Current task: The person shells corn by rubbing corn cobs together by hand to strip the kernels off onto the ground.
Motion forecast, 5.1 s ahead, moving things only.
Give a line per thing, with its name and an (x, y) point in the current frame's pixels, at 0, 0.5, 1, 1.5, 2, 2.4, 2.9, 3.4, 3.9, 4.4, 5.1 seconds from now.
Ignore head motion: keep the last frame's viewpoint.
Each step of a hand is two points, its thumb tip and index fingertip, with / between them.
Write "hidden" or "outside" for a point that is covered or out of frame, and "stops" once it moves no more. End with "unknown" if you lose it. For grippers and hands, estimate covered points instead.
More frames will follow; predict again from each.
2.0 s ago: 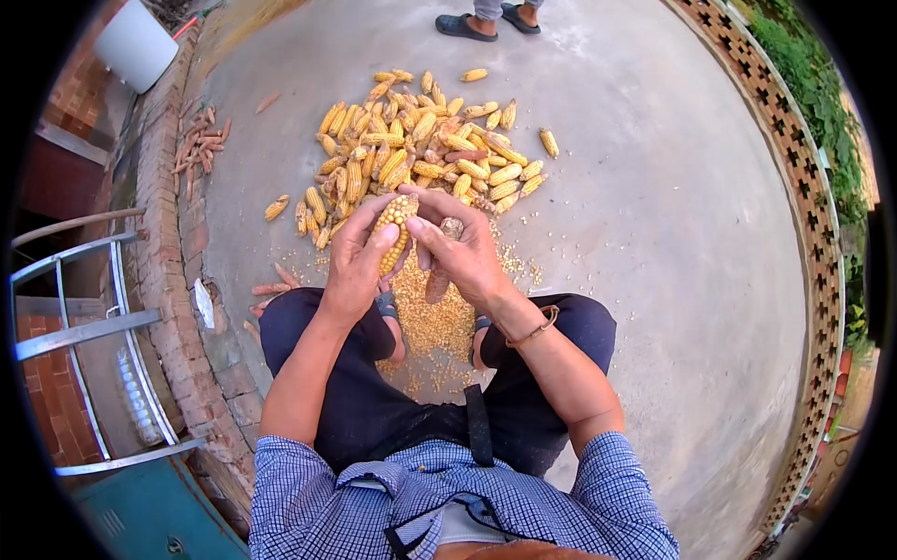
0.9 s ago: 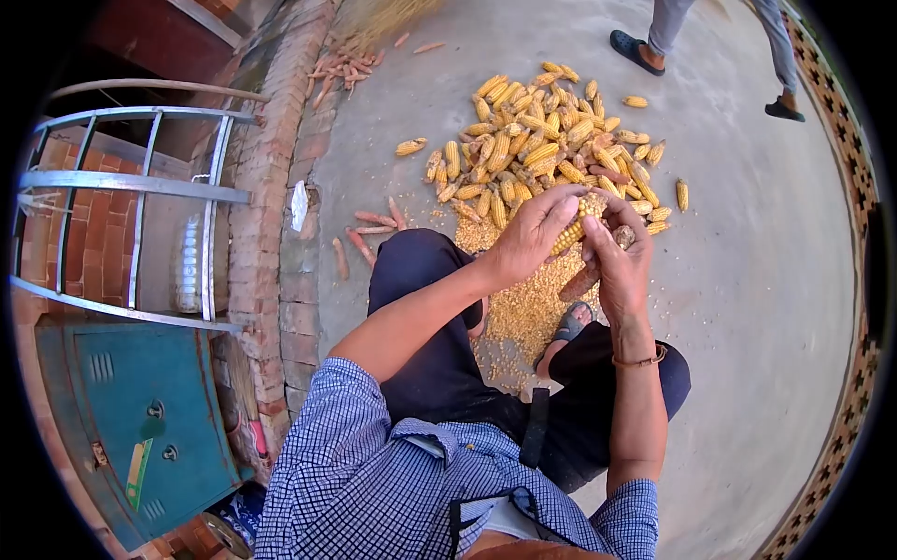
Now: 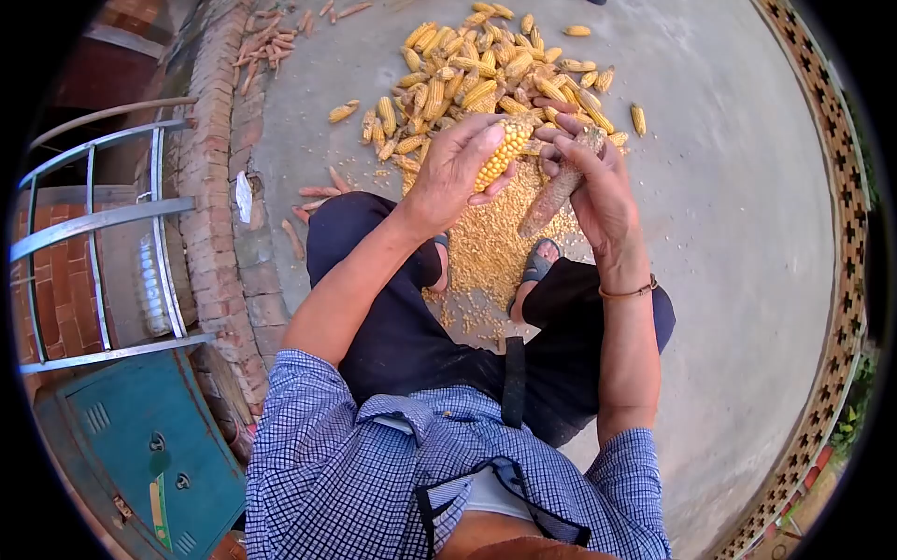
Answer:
ear of yellow corn: (500, 154) (514, 157) (514, 157) (518, 172) (526, 168) (531, 166) (527, 169) (523, 171) (529, 191) (534, 188) (541, 183)
bare reddish-brown corn cob: (561, 185) (584, 174) (582, 178) (566, 179) (529, 160) (575, 185) (540, 140) (568, 173) (556, 173) (537, 157) (573, 180)
left hand: (498, 126)/(523, 137) (504, 134)/(532, 133) (501, 133)/(528, 137) (522, 151)/(532, 134) (515, 161)/(514, 178) (513, 145)/(529, 164) (522, 161)/(520, 189) (516, 143)/(526, 172) (535, 166)/(529, 182) (523, 153)/(532, 181) (541, 150)/(555, 177)
right hand: (564, 133)/(558, 118) (576, 128)/(572, 119) (575, 144)/(576, 122) (531, 164)/(545, 134) (502, 152)/(527, 151) (613, 110)/(570, 113) (524, 122)/(535, 147) (550, 131)/(541, 140) (548, 110)/(545, 139) (513, 136)/(534, 149) (561, 111)/(556, 122)

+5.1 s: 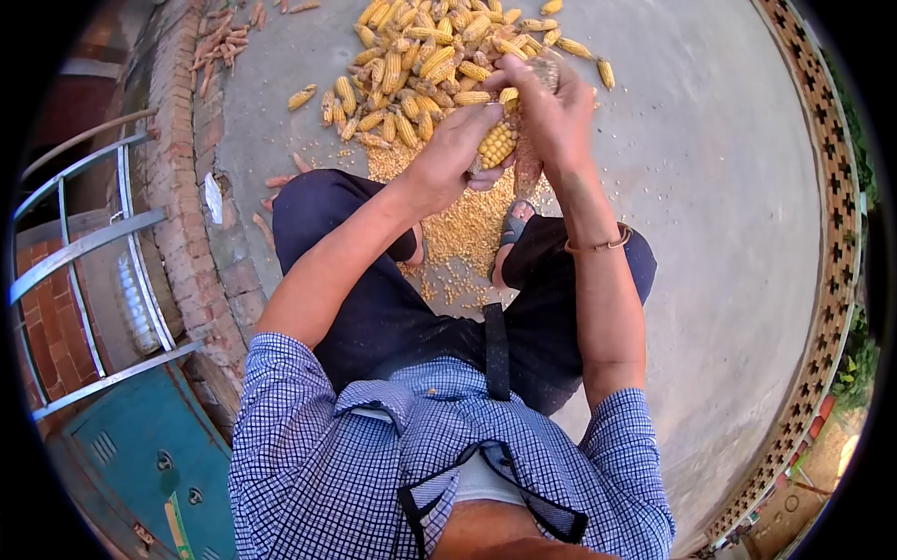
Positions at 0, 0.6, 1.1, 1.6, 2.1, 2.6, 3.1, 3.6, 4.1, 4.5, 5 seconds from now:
ear of yellow corn: (499, 136) (470, 109) (478, 115) (486, 120) (492, 125) (490, 122) (488, 118) (487, 142) (486, 126) (485, 115) (484, 126)
bare reddish-brown corn cob: (534, 129) (526, 115) (513, 96) (475, 113) (529, 131) (494, 97) (514, 144) (525, 99) (479, 110) (513, 125) (501, 93)
left hand: (495, 100)/(514, 128) (463, 79)/(494, 94) (487, 103)/(504, 131) (461, 91)/(497, 95) (485, 100)/(505, 117) (483, 116)/(496, 141) (482, 90)/(508, 99) (491, 103)/(512, 108) (458, 83)/(495, 84) (477, 100)/(490, 88) (484, 103)/(508, 112)
right hand: (512, 58)/(509, 71) (488, 84)/(498, 76) (480, 84)/(501, 75) (448, 97)/(470, 78) (519, 56)/(504, 65) (470, 83)/(491, 83) (529, 65)/(507, 58) (502, 71)/(506, 77) (454, 91)/(469, 74) (502, 61)/(499, 60) (478, 76)/(498, 73)

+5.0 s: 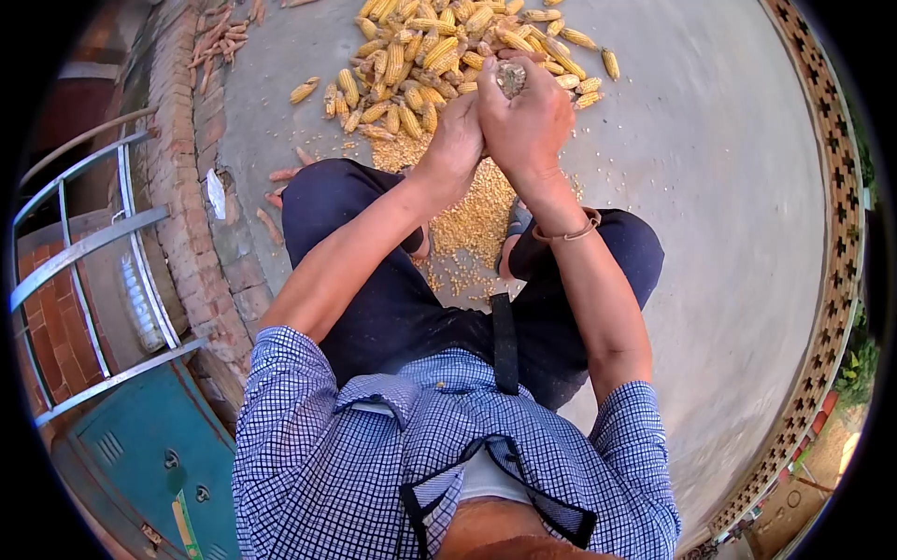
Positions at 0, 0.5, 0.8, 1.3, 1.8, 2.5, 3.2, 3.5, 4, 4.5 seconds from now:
ear of yellow corn: (493, 115) (492, 126) (492, 133) (505, 102) (506, 105) (513, 98) (497, 97) (505, 90) (508, 97) (491, 92)
bare reddish-brown corn cob: (510, 83) (482, 101) (523, 75) (566, 108) (539, 128) (531, 133) (523, 123) (553, 85) (546, 90) (509, 123)
left hand: (493, 92)/(517, 102) (460, 75)/(496, 77) (499, 89)/(525, 91) (497, 74)/(520, 81) (497, 85)/(513, 90) (523, 103)/(508, 101) (504, 100)/(495, 104) (515, 97)/(510, 86) (500, 83)/(503, 97) (476, 68)/(489, 71)
right hand: (486, 65)/(506, 63) (457, 85)/(469, 67) (498, 56)/(509, 60) (572, 36)/(559, 37) (525, 61)/(516, 57) (527, 61)/(520, 57) (518, 50)/(505, 56) (531, 51)/(523, 60) (518, 54)/(515, 58) (504, 48)/(498, 46)

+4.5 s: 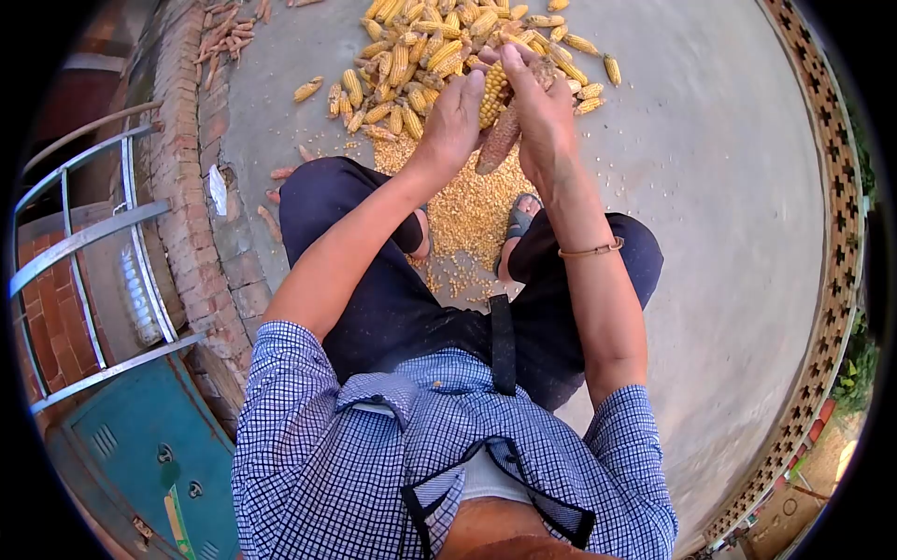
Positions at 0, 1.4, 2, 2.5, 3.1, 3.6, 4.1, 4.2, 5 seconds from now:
ear of yellow corn: (493, 92) (479, 82) (484, 104) (494, 93) (505, 81) (494, 120) (494, 77) (505, 83) (505, 83)
bare reddish-brown corn cob: (510, 123) (512, 118) (518, 81) (512, 82) (536, 81) (537, 79) (520, 108) stops
left hand: (479, 69)/(492, 72) (469, 61)/(497, 70) (476, 59)/(504, 77) (488, 73)/(502, 93) (515, 90)/(510, 81) (494, 75)/(490, 92) (475, 63)/(480, 89) (500, 78)/(486, 86) (502, 81)/(489, 83)
right hand: (507, 50)/(502, 48) (500, 36)/(495, 41) (491, 47)/(504, 53) (487, 55)/(511, 62) (517, 35)/(511, 45) (511, 41)/(516, 52) (527, 31)/(507, 43) stops

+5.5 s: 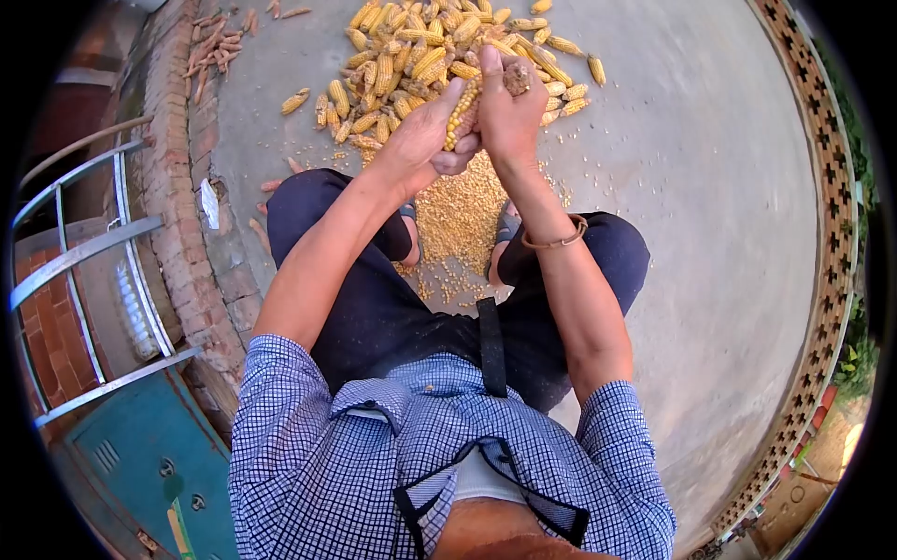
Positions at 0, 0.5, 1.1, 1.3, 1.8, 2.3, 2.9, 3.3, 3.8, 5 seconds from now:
ear of yellow corn: (461, 113) (482, 91) (493, 103) (488, 106) (498, 98) (485, 90) (494, 101) (481, 81) (496, 95) (466, 72)
bare reddish-brown corn cob: (514, 84) (501, 109) (540, 84) (538, 86) (546, 86) (499, 120) (540, 83) (503, 115) (548, 83) (512, 112)
left hand: (458, 78)/(481, 124) (474, 88)/(467, 106) (501, 116)/(483, 134) (489, 89)/(493, 134) (502, 116)/(474, 117) (471, 86)/(473, 100) (487, 91)/(504, 111) (464, 73)/(475, 87) (507, 104)/(493, 119) (447, 58)/(477, 81)
right hand: (484, 53)/(484, 72) (509, 38)/(489, 50) (528, 44)/(509, 57) (525, 36)/(505, 54) (519, 48)/(503, 60) (509, 44)/(493, 49) (518, 40)/(503, 56) (524, 36)/(498, 50) (528, 40)/(509, 55) (526, 35)/(505, 40)

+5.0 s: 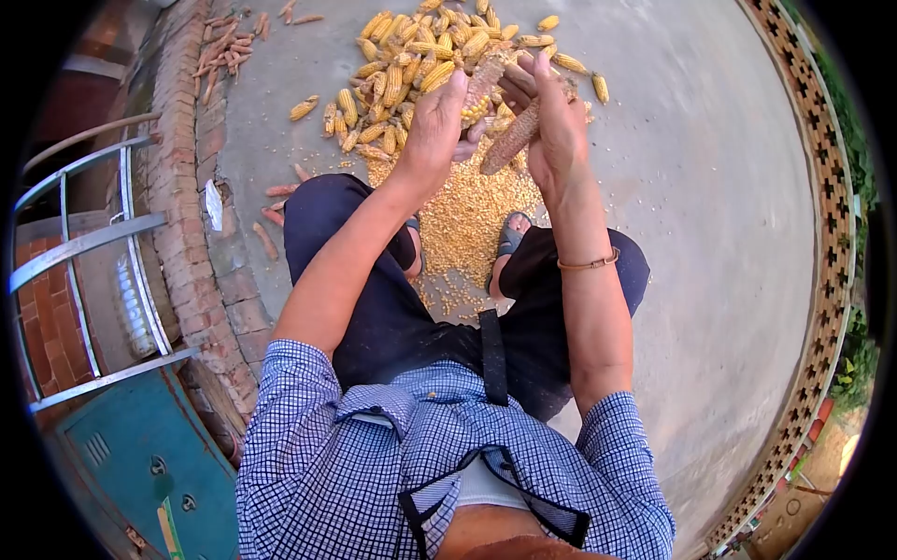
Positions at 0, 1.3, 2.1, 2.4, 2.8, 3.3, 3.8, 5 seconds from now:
ear of yellow corn: (481, 88) hidden (483, 142) (479, 108) (489, 99) (469, 80) (451, 89) (442, 80)
bare reddish-brown corn cob: (523, 129) (515, 104) (508, 130) (530, 136) (536, 138) (533, 142) (513, 145) (502, 147)
left hand: (464, 74)/(490, 98) (489, 102)/(514, 102) (488, 109)/(517, 114) (470, 94)/(502, 103) (463, 89)/(487, 104) (451, 84)/(464, 76) (435, 73)/(457, 75) (432, 72)/(457, 65)
right hand: (540, 55)/(518, 59) (490, 78)/(510, 95) (486, 76)/(504, 83) (503, 77)/(500, 77) (517, 77)/(514, 79) (518, 81)/(511, 79) (485, 100)/(480, 104) (465, 112)/(463, 106)

